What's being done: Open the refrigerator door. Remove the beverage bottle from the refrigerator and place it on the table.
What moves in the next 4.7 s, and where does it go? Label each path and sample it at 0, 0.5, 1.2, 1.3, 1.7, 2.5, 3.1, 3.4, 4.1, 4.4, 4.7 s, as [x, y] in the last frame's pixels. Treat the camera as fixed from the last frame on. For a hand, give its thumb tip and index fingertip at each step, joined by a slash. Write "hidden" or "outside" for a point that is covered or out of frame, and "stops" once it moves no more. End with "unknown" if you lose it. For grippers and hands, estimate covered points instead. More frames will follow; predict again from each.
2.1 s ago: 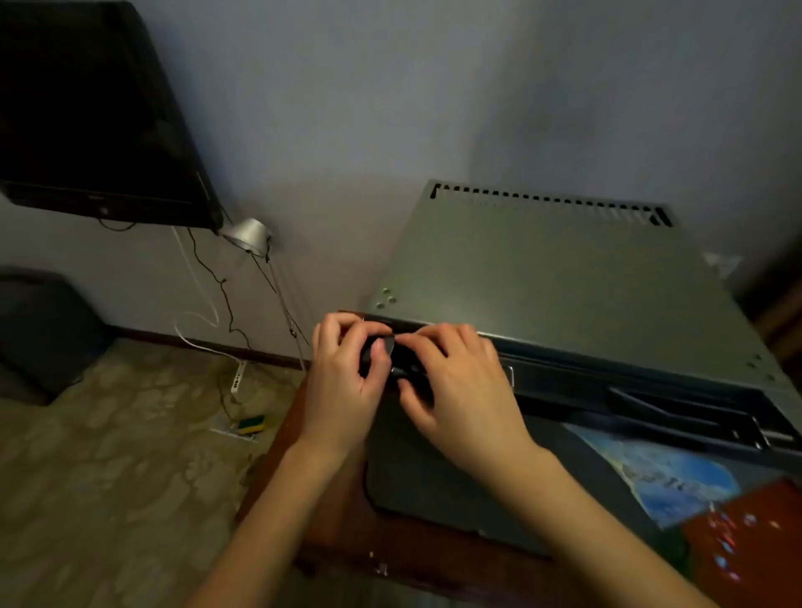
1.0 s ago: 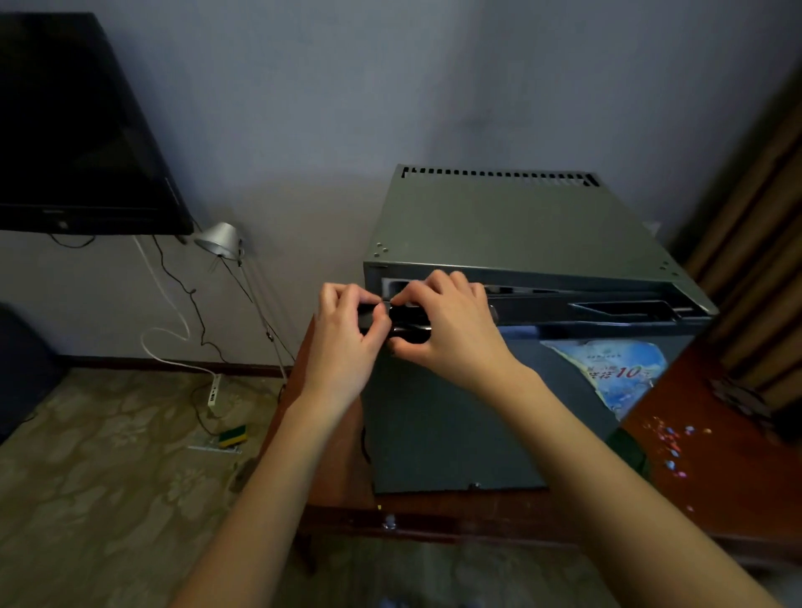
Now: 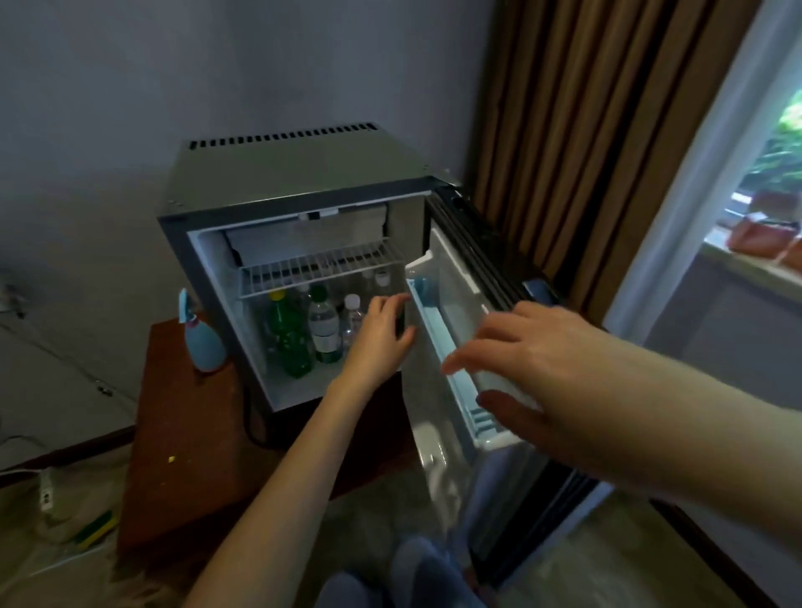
mini fridge door: [501, 389] [565, 334] [541, 312] [531, 316] [464, 334] stops
green soda bottle with yellow cap: [288, 336] [288, 336] [288, 336] [288, 336] [288, 336] [293, 337] [302, 334] [298, 347] [144, 403] [92, 397] [100, 392]
water bottle with green cap: [325, 326] [325, 326] [325, 326] [325, 326] [325, 326] [325, 326] [332, 336] [333, 348] [212, 379] [140, 362] [145, 358]
left hand: [415, 330]/[411, 299] [410, 311]/[424, 282] [420, 314]/[445, 296] [420, 326]/[446, 303] [431, 344]/[448, 322] [306, 327]/[270, 304] [318, 349]/[284, 321] [314, 362]/[284, 340] [182, 418]/[118, 395] [129, 406]/[66, 388] [130, 395]/[78, 384]
right hand: [459, 394]/[412, 353] [442, 366]/[427, 352] [417, 352]/[411, 343] [414, 360]/[414, 354] unknown

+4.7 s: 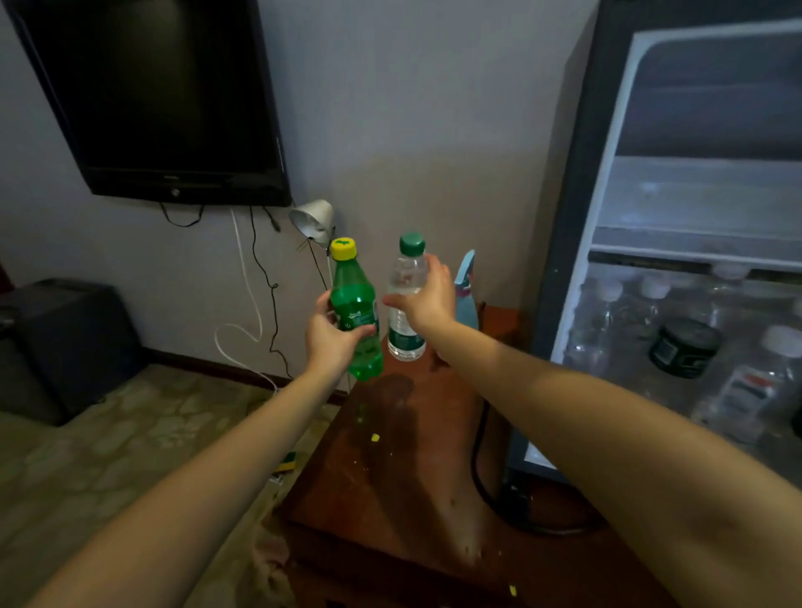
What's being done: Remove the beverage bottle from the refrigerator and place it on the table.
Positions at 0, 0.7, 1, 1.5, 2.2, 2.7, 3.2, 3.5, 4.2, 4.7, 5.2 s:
green soda bottle with yellow cap: [355, 312] [383, 314] [384, 313] [390, 298] stops
water bottle with green cap: [409, 298] [425, 319] [425, 318] [440, 308] stops
small clear bottle with white cap: [752, 389] [752, 389] [752, 389] [752, 389] [740, 400] [710, 405] [562, 397] [366, 352] [362, 351] [373, 352] [372, 347]
white-capped water bottle with dark green label: outside outside outside outside outside [794, 368] [754, 442] [496, 381] [413, 348] stops
left hand: [377, 331]/[342, 294] [396, 328]/[367, 300] [399, 328]/[366, 300] [642, 374]/[656, 364] [776, 429]/[728, 384] [761, 451]/[687, 373] [604, 457]/[547, 352] [395, 381]/[356, 328] [378, 360]/[352, 336] [386, 364]/[360, 338] [427, 351]/[408, 306]
right hand: [383, 294]/[421, 255] [406, 310]/[437, 274] [412, 320]/[451, 281] [657, 408]/[642, 384] outside [770, 371]/outside [752, 520]/[742, 363] [473, 427]/[481, 318] [379, 342]/[408, 298] [385, 335]/[420, 294] [416, 354]/[439, 301]

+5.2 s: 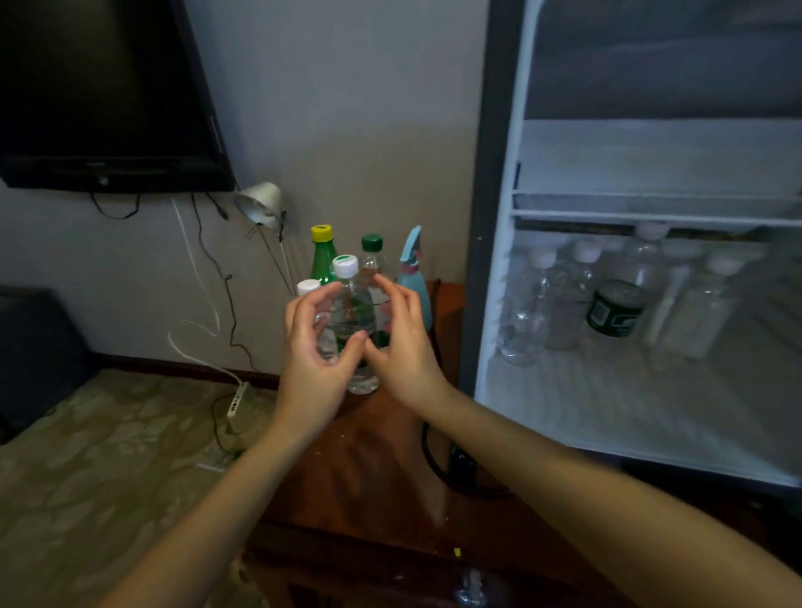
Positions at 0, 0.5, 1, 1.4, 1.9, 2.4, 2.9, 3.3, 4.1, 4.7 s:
small clear bottle with white cap: [528, 307] [528, 307] [542, 301] [553, 325] [577, 372] [373, 362] [286, 369] [288, 369] [298, 368] [303, 364]
small clear bottle with white cap: [573, 297] [573, 297] [573, 297] [577, 299] [590, 336] [591, 358] [342, 358] [342, 366] [343, 367] [349, 363]
left hand: [362, 329]/[340, 285] [579, 312]/[550, 258] [562, 313]/[548, 257] [566, 337]/[556, 279] [603, 385]/[593, 306] [406, 377]/[337, 248] [304, 368]/[263, 298] [305, 368]/[270, 311] [313, 368]/[275, 313] [509, 321]/[524, 306]
right hand: [356, 333]/[377, 277] [638, 353]/[638, 319] [592, 280]/[585, 234] [575, 285]/[569, 236] [576, 322]/[581, 296] [620, 332]/[601, 268] [317, 334]/[330, 294] [318, 341]/[330, 310] [326, 344]/[336, 301] [531, 347]/[525, 300]

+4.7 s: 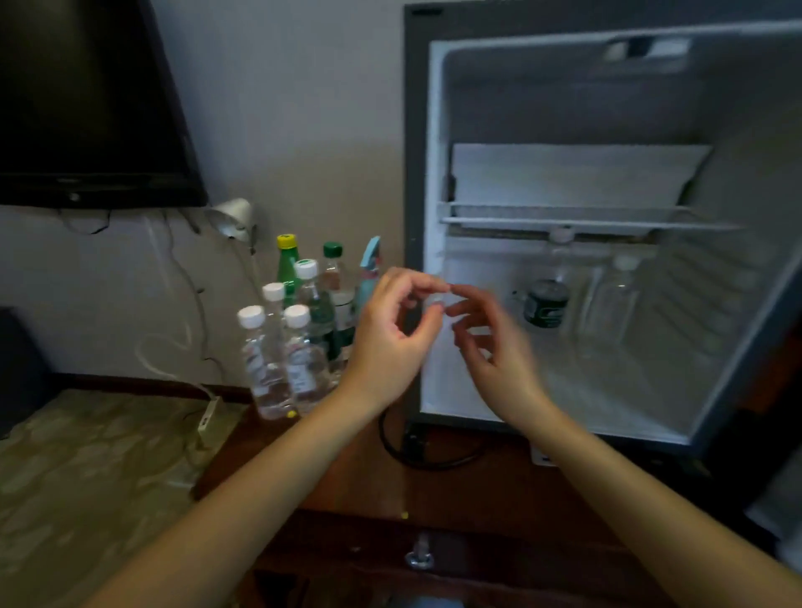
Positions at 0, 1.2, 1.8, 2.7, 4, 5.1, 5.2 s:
white-capped water bottle with dark green label: [549, 292] [563, 312] [506, 334] [237, 386] [225, 366] [243, 436] [245, 443]
clear bottle with white cap: [612, 305] [611, 303] [601, 323] [306, 382] [293, 391] [302, 430] [302, 430]
left hand: [434, 304]/[443, 290] [577, 332]/[550, 290] [530, 361]/[481, 295] [261, 383]/[223, 348] [282, 365]/[215, 329] outside/[789, 433] outside/[767, 427]
right hand: [460, 329]/[452, 290] [589, 304]/[642, 278] [563, 353]/[619, 284] [275, 399]/[313, 334] [287, 397]/[313, 335] outside outside

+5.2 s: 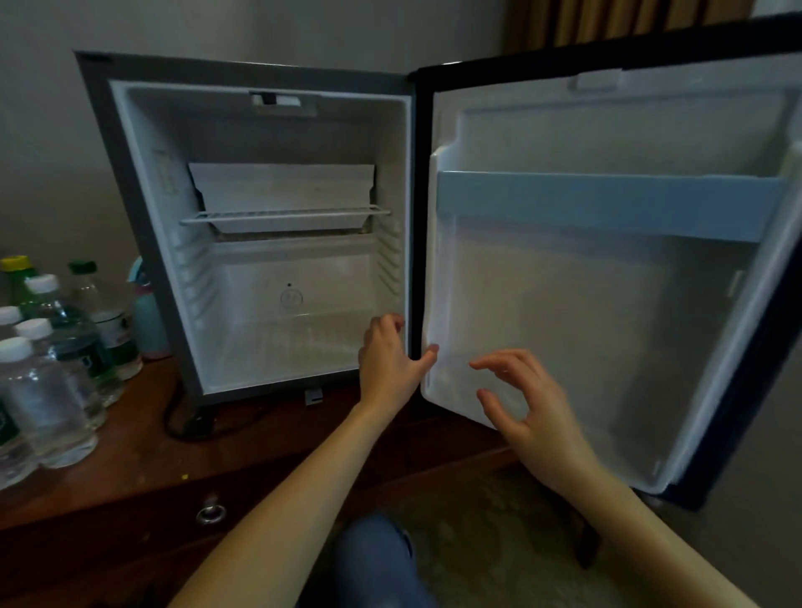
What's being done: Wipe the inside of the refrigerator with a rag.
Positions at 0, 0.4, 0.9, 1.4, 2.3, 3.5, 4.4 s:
mini fridge door: [599, 266] [601, 334] [398, 418] [328, 298] stops
dark green rag: hidden hidden [489, 408] [489, 408] [468, 347] outside [274, 549]
left hand: [436, 343]/[401, 320] [390, 337]/[365, 308] [271, 488]/[252, 372] [380, 448]/[365, 360] [455, 398]/[457, 379] outside [319, 456]/[318, 413]
right hand: [477, 387]/[468, 364] [426, 532]/[387, 483] [606, 562]/[546, 477] [458, 441]/[438, 417] [473, 347]/[470, 336] outside/[27, 490] [270, 524]/[280, 469]

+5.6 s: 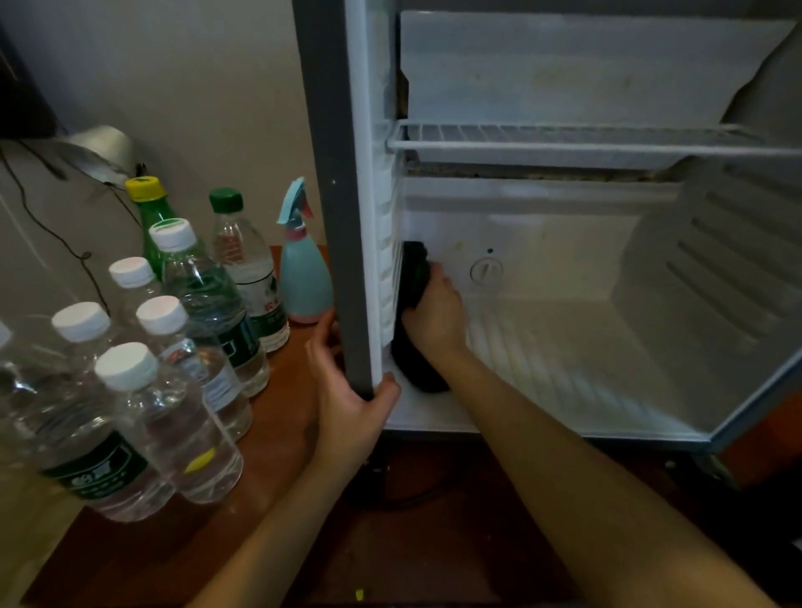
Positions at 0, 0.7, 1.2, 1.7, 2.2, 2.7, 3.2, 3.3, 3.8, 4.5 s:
dark green rag: [416, 320] [416, 360] [436, 350] [460, 345] [454, 385] [476, 416] [480, 493] [468, 499] [422, 417] [440, 384]
left hand: [397, 375]/[339, 311] [398, 376]/[344, 315] [396, 376]/[345, 315] [397, 378]/[345, 315] [396, 380]/[345, 316] [397, 377]/[348, 317] [427, 456]/[477, 453] [440, 453]/[480, 440] [485, 420]/[494, 364] [478, 379]/[486, 344]
right hand: [403, 305]/[423, 271] [418, 360]/[407, 295] [407, 305]/[414, 296] [420, 300]/[429, 301] [415, 342]/[417, 330] [443, 369]/[452, 382] [462, 474]/[453, 425] [455, 469]/[452, 425] [579, 419]/[570, 383] [586, 441]/[569, 419]

